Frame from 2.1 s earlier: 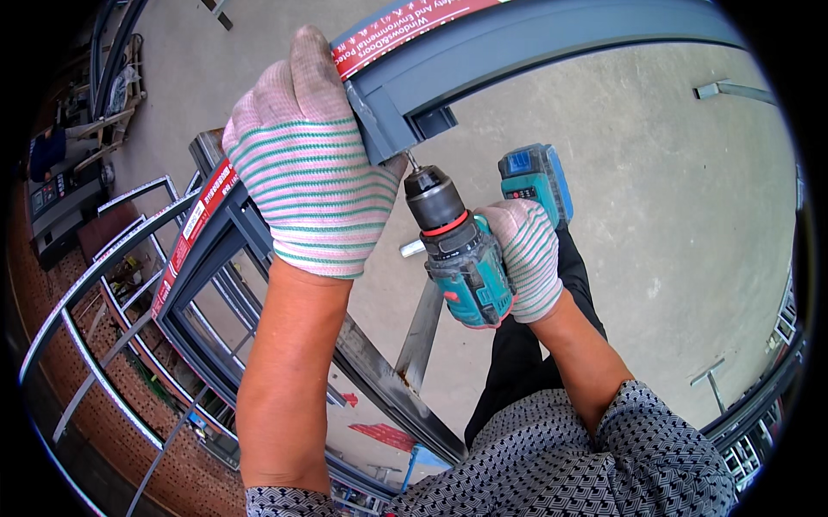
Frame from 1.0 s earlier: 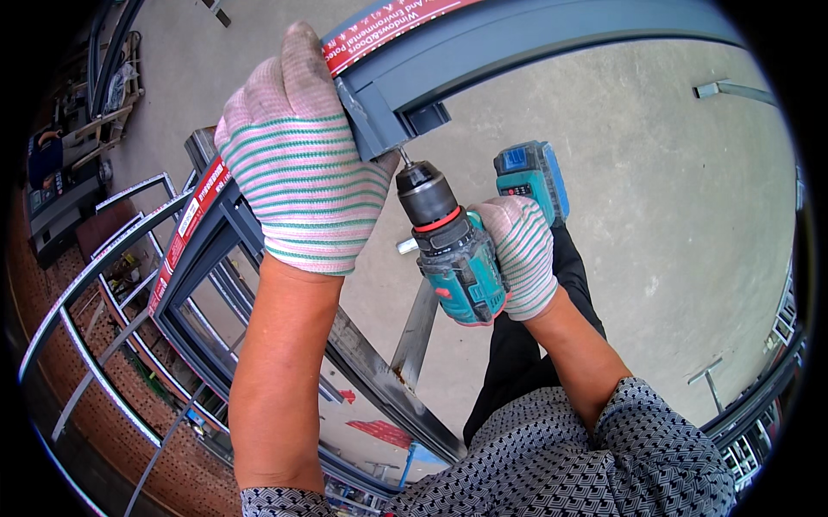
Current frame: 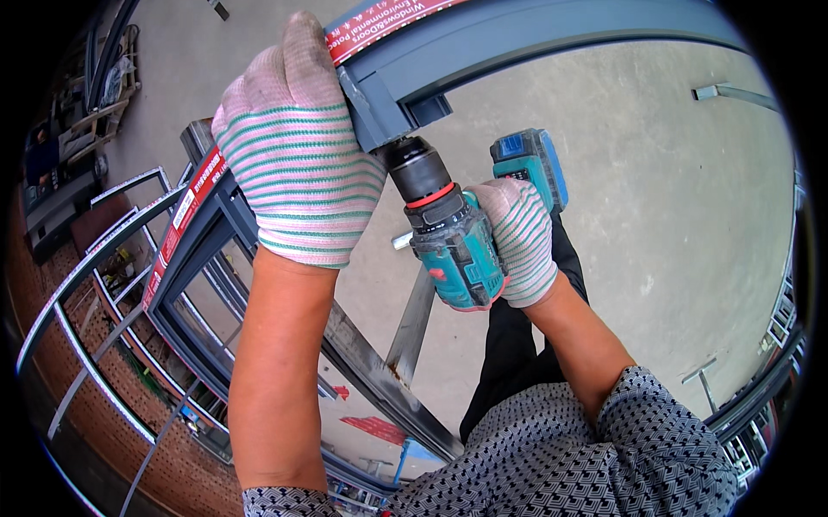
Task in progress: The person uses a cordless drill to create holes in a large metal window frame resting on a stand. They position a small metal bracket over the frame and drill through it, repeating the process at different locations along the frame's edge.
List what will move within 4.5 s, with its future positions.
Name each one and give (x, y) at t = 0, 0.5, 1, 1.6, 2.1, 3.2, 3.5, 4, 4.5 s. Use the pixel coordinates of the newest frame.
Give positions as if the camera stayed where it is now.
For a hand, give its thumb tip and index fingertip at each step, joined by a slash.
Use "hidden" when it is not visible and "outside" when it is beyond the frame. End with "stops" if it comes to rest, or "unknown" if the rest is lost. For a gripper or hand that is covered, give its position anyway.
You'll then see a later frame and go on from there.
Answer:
teal cordless drill with red ring and long bit: (457, 243) (485, 302) (563, 292) (627, 235) (634, 209) (664, 234) (660, 224) (643, 189) (608, 180)
small gray metal bracket: (378, 111) (383, 113) (393, 106) (406, 116) (420, 104) (433, 57) (490, 201) (503, 202) (490, 175)
left hand: (365, 116)/(308, 16) (379, 126)/(308, 17) (381, 130)/(328, 14) (392, 147)/(369, 43) (436, 140)/(356, 63) (444, 82)/(397, 101) (500, 203)/(484, 211) (506, 198)/(504, 212) (492, 174)/(488, 185)
right hand: (451, 235)/(466, 201) (486, 274)/(489, 247) (558, 287)/(559, 274) (636, 221)/(623, 225) (644, 197)/(629, 200) (671, 237)/(659, 235) (668, 221)/(659, 222) (649, 176)/(640, 180) (607, 162)/(601, 168)

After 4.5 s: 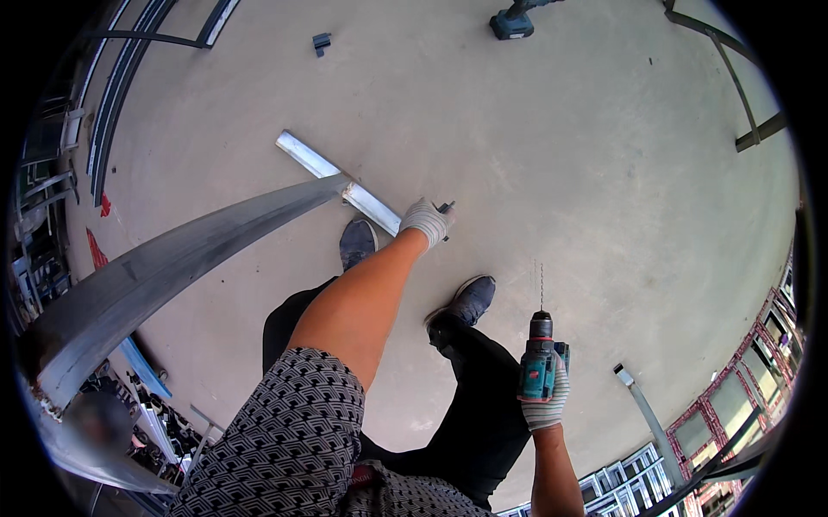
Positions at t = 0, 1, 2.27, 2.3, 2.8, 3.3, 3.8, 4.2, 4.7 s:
teal cordless drill with red ring and long bit: (540, 366) (594, 367) (558, 310) (560, 310) (645, 235) (514, 340) (346, 354) (274, 286) (230, 275)
small gray metal bracket: (445, 209) (483, 151) (483, 151) (483, 151) (483, 151) (483, 151) hidden hidden hidden
small gray metal bracket: (321, 44) (326, 39) (488, 260) (487, 257) outside hidden hidden hidden hidden
left hand: (452, 214)/(431, 213) (325, 56)/(313, 32) (471, 288)/(434, 244) (468, 290)/(426, 246) (556, 112)/(410, 85) outside outside outside outside
right hand: (559, 355)/(546, 351) (598, 352)/(595, 341) (563, 316)/(566, 292) (566, 317)/(567, 291) (645, 226)/(632, 231) (519, 303)/(502, 318) (310, 320)/(316, 328) (233, 253)/(243, 269) (194, 245)/(208, 265)

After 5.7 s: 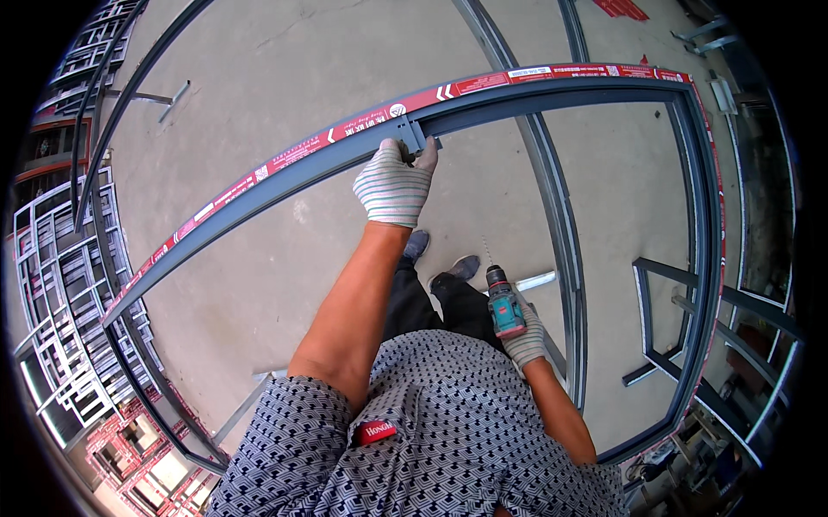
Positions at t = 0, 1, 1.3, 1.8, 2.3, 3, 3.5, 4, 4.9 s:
teal cordless drill with red ring and long bit: (505, 308) (499, 296) (490, 291) (473, 281) (461, 272) (456, 256) (451, 256) (446, 255) (444, 239)
left hand: (430, 144)/(402, 157) (431, 145)/(428, 109) (431, 154)/(432, 122) (413, 151)/(429, 115) (398, 141)/(415, 107) (394, 140)/(412, 105) (397, 140)/(416, 105) (398, 142)/(417, 107) (399, 142)/(425, 109)
right hand: (519, 299)/(509, 297) (514, 289)/(506, 287) (504, 288)/(499, 285) (492, 276)/(479, 269) (472, 263)/(464, 241) (465, 236)/(454, 226) (441, 251)/(444, 225) (430, 253)/(440, 223) (432, 232)/(438, 207)

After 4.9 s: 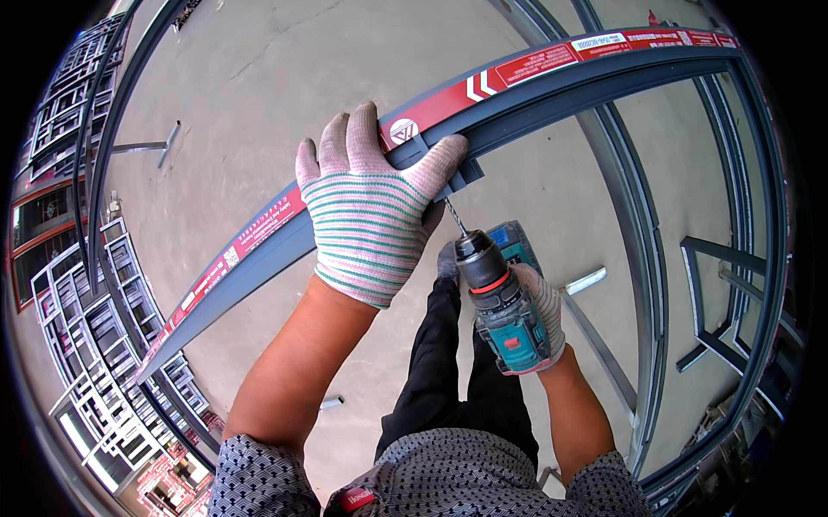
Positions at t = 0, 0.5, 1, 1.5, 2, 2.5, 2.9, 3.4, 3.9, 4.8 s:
teal cordless drill with red ring and long bit: (507, 319) (512, 327) (513, 327) (510, 325) (512, 324) (508, 322) (506, 304) (498, 306) (494, 304) (490, 297)
small gray metal bracket: (448, 178) (443, 173) (443, 169) (441, 168) (442, 166) (439, 164) (445, 164) (435, 167) (433, 165) (429, 161)
right hand: (489, 310)/(494, 272) (499, 292)/(495, 281) (492, 307)/(499, 280) (488, 308)/(494, 277) (488, 309)/(499, 276) (490, 303)/(496, 272) (470, 303)/(494, 262) (476, 297)/(492, 259) (479, 291)/(490, 255) (478, 287)/(493, 246)

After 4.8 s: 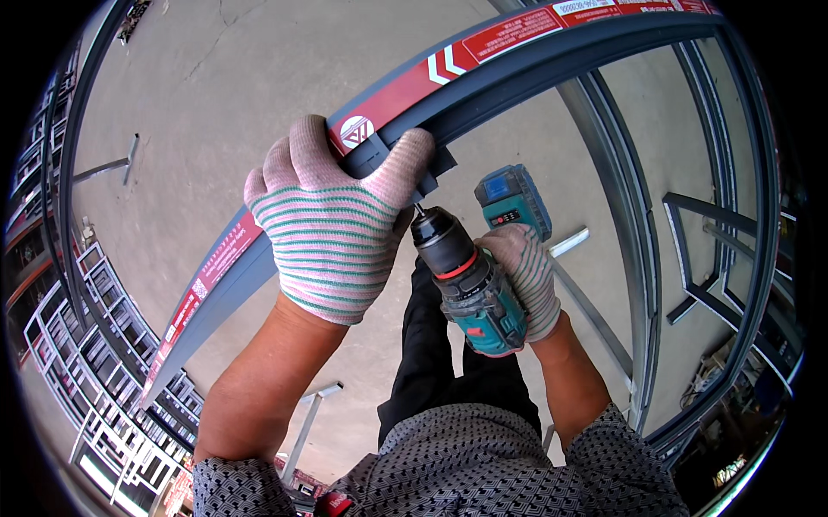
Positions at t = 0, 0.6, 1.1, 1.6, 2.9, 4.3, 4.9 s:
teal cordless drill with red ring and long bit: (477, 299) (487, 312) (512, 346) (500, 323) (481, 291) stops
left hand: (393, 187)/(424, 139) (386, 195)/(412, 128) (380, 183)/(405, 122) (386, 179)/(409, 122) (376, 181)/(397, 119) stops
right hand: (463, 288)/(475, 243) (470, 303)/(482, 266) (490, 345)/(507, 300) (479, 331)/(499, 277) (465, 286)/(476, 249) (468, 279)/(479, 244) (469, 274)/(477, 241)

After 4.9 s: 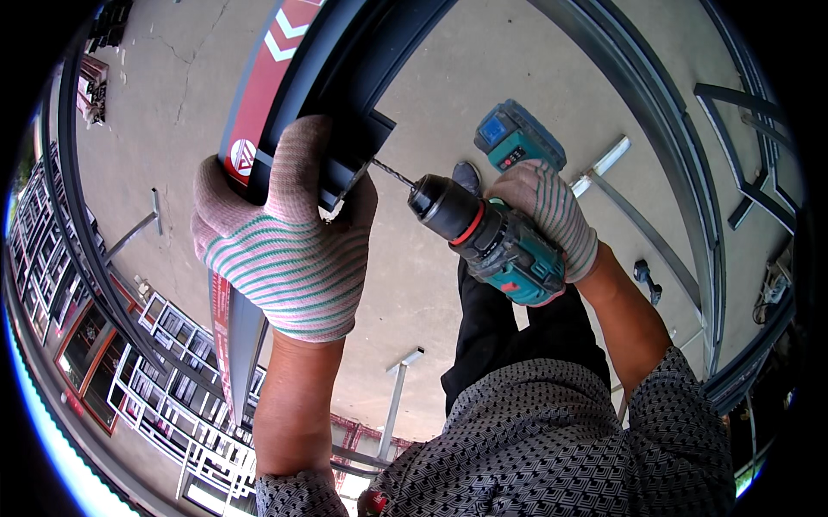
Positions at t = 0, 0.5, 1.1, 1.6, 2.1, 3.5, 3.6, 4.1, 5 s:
teal cordless drill with red ring and long bit: (506, 249) (503, 250) (505, 249) (493, 239) (493, 238) (483, 232) stops
right hand: (490, 236)/(488, 197) (490, 239)/(490, 192) (486, 243)/(489, 195) (471, 237)/(475, 188) (471, 235)/(475, 182) (471, 226)/(472, 174) (470, 226)/(471, 174) (469, 236)/(473, 183) (468, 225)/(472, 176)

